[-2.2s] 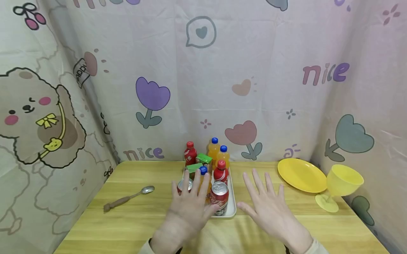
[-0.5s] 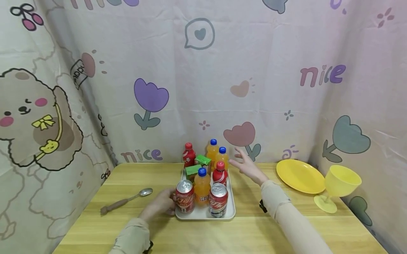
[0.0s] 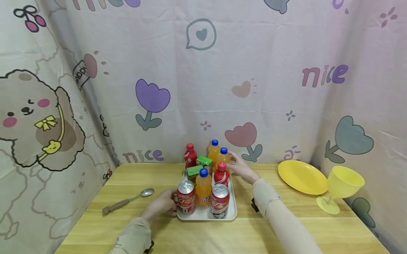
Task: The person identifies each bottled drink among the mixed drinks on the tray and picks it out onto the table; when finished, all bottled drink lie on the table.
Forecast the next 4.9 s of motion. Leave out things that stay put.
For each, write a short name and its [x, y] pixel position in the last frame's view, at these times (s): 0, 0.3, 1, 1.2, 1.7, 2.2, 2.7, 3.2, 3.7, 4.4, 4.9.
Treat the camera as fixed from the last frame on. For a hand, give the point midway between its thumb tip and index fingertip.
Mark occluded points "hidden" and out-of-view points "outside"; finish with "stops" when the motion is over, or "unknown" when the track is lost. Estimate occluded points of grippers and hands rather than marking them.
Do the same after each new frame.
orange soda bottle with blue cap: [223, 158] [223, 158] [224, 158] [225, 157] [232, 155] [239, 156] [243, 158] stops
right hand: [221, 159] [220, 159] [220, 159] [221, 156] [228, 149] [236, 148] [240, 150] [241, 150] [241, 150] [239, 148] [227, 162]

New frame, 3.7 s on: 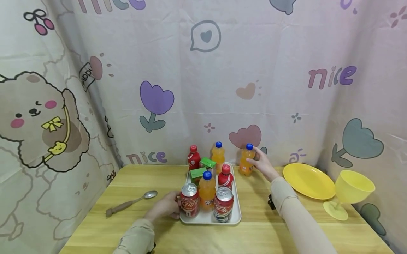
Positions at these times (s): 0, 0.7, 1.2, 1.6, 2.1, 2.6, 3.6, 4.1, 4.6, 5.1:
red bottle with red cap: [225, 179] [225, 179] [225, 179] [225, 179] [225, 179] [226, 178] [237, 172] [251, 166] [262, 162] [264, 163]
right hand: [245, 152] [244, 150] [231, 165] [224, 172] [220, 176] [222, 174] [237, 162] [251, 156] [263, 153] [264, 154]

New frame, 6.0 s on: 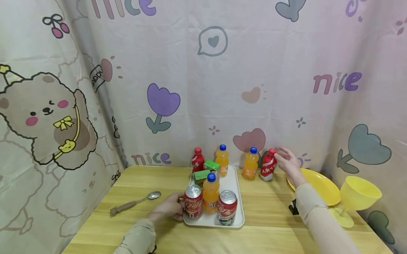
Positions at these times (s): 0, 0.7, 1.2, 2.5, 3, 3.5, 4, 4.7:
orange soda bottle with blue cap: [211, 193] [211, 193] [211, 193] [210, 193] [210, 193] [215, 177] [227, 169] [250, 165]
right hand: [275, 150] [241, 150] [218, 169] [207, 183] [207, 182] [214, 167] [228, 157] [251, 155]

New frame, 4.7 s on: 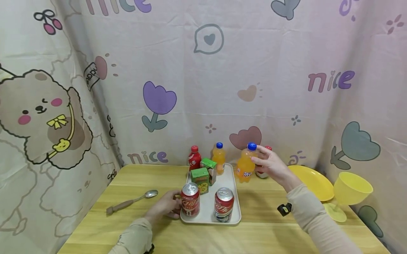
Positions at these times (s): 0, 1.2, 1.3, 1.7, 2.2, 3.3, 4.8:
orange soda bottle with blue cap: [247, 163] [250, 173] stops
orange soda bottle with blue cap: [219, 158] [219, 158] [219, 158] [219, 158] [219, 158] [219, 158] [221, 142]
right hand: [247, 153] [247, 165] [247, 165] [248, 165] [237, 155] [217, 151] [216, 136]

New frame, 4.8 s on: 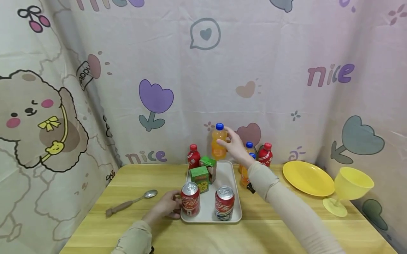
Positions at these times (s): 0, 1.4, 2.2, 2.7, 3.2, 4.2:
orange soda bottle with blue cap: [219, 141] [263, 160] [273, 166] [271, 170] [271, 170] [279, 163]
right hand: [215, 133] [262, 150] [272, 158] [269, 162] [270, 163] [215, 142]

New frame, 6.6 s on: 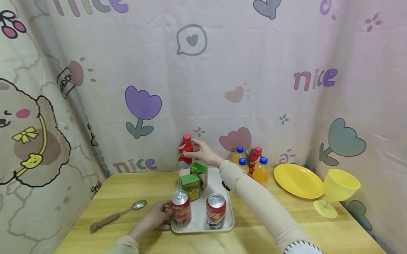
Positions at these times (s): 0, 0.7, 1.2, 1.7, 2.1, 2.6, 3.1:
red bottle with red cap: [186, 152] [207, 138] [228, 145] [247, 154] [263, 170] [276, 185] [280, 191]
right hand: [180, 148] [204, 134] [226, 137] [247, 147] [264, 163] [277, 180] [280, 186]

